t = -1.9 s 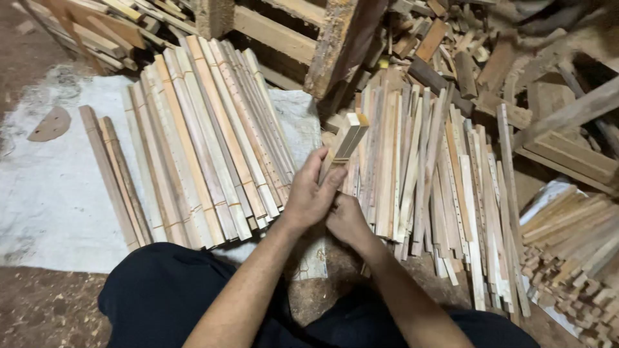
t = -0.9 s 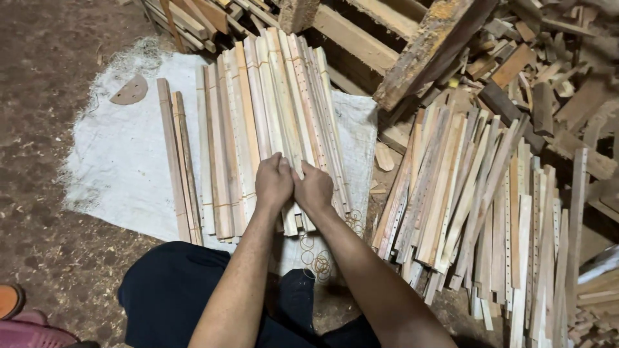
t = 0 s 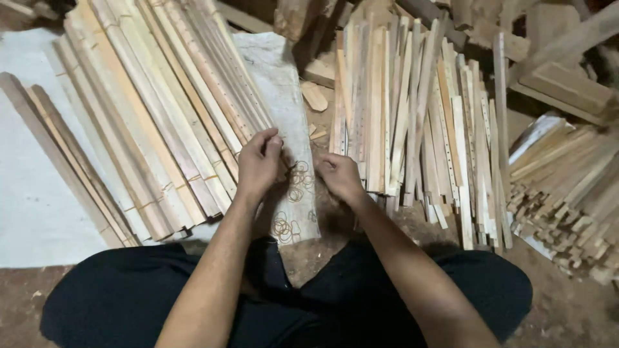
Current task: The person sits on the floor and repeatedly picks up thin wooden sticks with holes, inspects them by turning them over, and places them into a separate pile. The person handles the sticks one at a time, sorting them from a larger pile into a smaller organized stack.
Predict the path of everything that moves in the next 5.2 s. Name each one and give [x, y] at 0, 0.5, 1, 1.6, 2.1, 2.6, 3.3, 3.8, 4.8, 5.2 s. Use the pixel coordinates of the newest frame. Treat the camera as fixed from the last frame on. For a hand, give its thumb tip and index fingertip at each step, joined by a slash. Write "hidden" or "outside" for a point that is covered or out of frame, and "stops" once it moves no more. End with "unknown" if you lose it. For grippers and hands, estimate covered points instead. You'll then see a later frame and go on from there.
pair of tan drilled wooden sticks: hidden hidden [382, 106] [360, 101] [359, 103] [371, 105] [363, 105] [378, 103] [420, 117] [324, 163]
left hand: [279, 142]/[279, 131] [319, 148]/[322, 146] [369, 163]/[368, 170] [342, 151]/[345, 158] [342, 153]/[345, 161] [354, 156]/[358, 165] [343, 158]/[347, 164] [358, 160]/[358, 165] [345, 203]/[349, 190] [358, 132]/[363, 93]
right hand: [319, 166]/[316, 160] [367, 185]/[380, 182] [368, 184]/[363, 185] [376, 193]/[375, 184] [359, 187]/[369, 181] [397, 166]/[395, 171] [360, 183]/[355, 191] [376, 168]/[373, 176] [378, 150]/[382, 139] [295, 194]/[300, 185]

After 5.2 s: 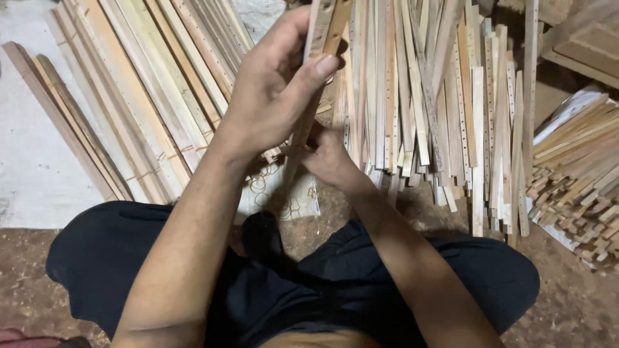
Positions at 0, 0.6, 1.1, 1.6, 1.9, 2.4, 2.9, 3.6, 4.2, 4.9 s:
pair of tan drilled wooden sticks: [308, 111] [280, 93] [280, 84] [276, 72] [298, 91] [319, 87] [297, 72] [335, 103] [311, 74] [441, 38]
left hand: [332, 64]/[340, 18] [296, 82]/[296, 42] [291, 77]/[293, 35] [289, 67]/[289, 29] [312, 92]/[297, 25] [328, 100]/[338, 64] [320, 69]/[318, 36] [370, 102]/[364, 75] [331, 72]/[325, 42] [244, 74]/[296, 90]
right hand: [284, 149]/[290, 140] [306, 166]/[312, 170] [313, 165]/[318, 170] [315, 124]/[315, 123] [344, 71]/[342, 74] [427, 6]/[402, 28] [319, 137]/[296, 131] [306, 82]/[299, 109] [343, 104]/[342, 98] [444, 31]/[447, 21]

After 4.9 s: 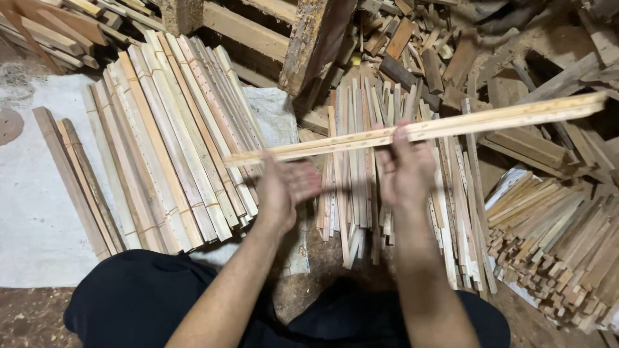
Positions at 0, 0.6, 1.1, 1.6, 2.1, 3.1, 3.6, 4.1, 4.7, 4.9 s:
pair of tan drilled wooden sticks: [401, 134] [317, 161] [289, 153] [291, 153] [292, 152] [319, 169] [290, 159] [331, 175] [300, 154] [302, 154]
left hand: [261, 154]/[299, 166] [330, 156]/[330, 130] [301, 154]/[295, 139] [304, 156]/[298, 145] [304, 155]/[301, 142] [332, 171]/[333, 154] [310, 161]/[305, 136] [349, 176]/[344, 154] [318, 160]/[303, 126] [326, 153]/[309, 125]
right hand: [403, 131]/[404, 124] [304, 208]/[299, 201] [309, 195]/[308, 185] [302, 228]/[305, 218] [323, 169]/[324, 165] [382, 110]/[364, 100] [360, 172]/[357, 181] [348, 135]/[341, 152] [336, 164]/[335, 145] [297, 205]/[295, 203]

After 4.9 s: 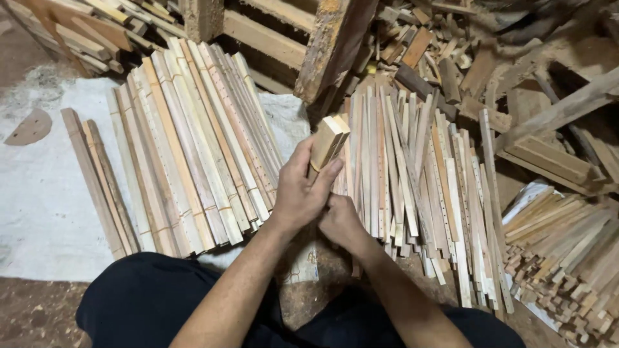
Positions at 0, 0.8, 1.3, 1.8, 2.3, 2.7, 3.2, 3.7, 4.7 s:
pair of tan drilled wooden sticks: [320, 164] [233, 140] [124, 169] [114, 183] [113, 184] [134, 180] stops
left hand: [345, 165]/[330, 136] [256, 161]/[248, 155] [154, 199]/[140, 193] [124, 217]/[117, 210] [145, 198]/[139, 200] [268, 181]/[271, 173] [321, 191]/[324, 189] [353, 202]/[354, 213] [339, 215]/[339, 219]
right hand: [312, 214]/[311, 211] [273, 231]/[270, 214] [182, 252]/[185, 252] [146, 255]/[143, 240] [171, 250]/[161, 243] [295, 200]/[294, 183] [353, 245]/[361, 244] [359, 215]/[356, 224] [333, 262]/[333, 249]

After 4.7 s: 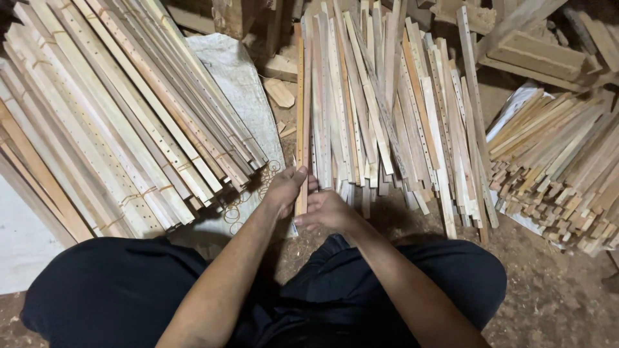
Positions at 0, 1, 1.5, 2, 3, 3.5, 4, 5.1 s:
pair of orange and pink drilled wooden sticks: [303, 121] [261, 119] [219, 123] [211, 119] [241, 140] [231, 125] [278, 154] [157, 136]
left hand: [301, 168]/[305, 172] [260, 117]/[267, 92] [225, 128]/[233, 117] [227, 121]/[219, 98] [257, 139]/[263, 114] [251, 127]/[248, 93] [300, 142]/[301, 135] outside/[21, 94]
right hand: [298, 221]/[301, 206] [256, 173]/[258, 170] [273, 192]/[270, 188] [279, 181]/[277, 178] [317, 56]/[294, 67] [297, 163]/[288, 170] [256, 119]/[261, 136] [292, 141]/[278, 139]

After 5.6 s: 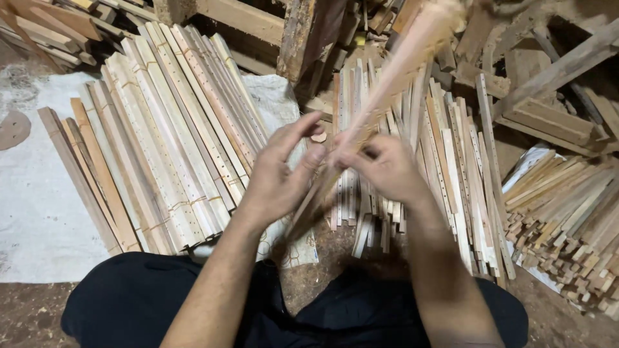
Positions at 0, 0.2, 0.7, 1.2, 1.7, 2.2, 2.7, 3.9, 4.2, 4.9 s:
pair of orange and pink drilled wooden sticks: [350, 140] [308, 154] [273, 141] [270, 141] [305, 155] [305, 157] [303, 147] [304, 143] [241, 139] [143, 147]
left hand: [322, 149]/[319, 117] [315, 140]/[318, 115] [277, 134]/[282, 124] [274, 137]/[276, 122] [310, 149]/[291, 106] [312, 156]/[319, 149] [315, 153]/[316, 125] [307, 148]/[308, 138] [223, 106]/[218, 99] [167, 166]/[157, 163]
right hand: [343, 156]/[340, 152] [307, 189]/[298, 178] [304, 204]/[305, 202] [304, 198]/[304, 198] [327, 138]/[324, 141] [380, 96]/[352, 93] [345, 168]/[341, 179] [306, 185]/[302, 183] [272, 226]/[269, 216] [184, 222]/[189, 212]

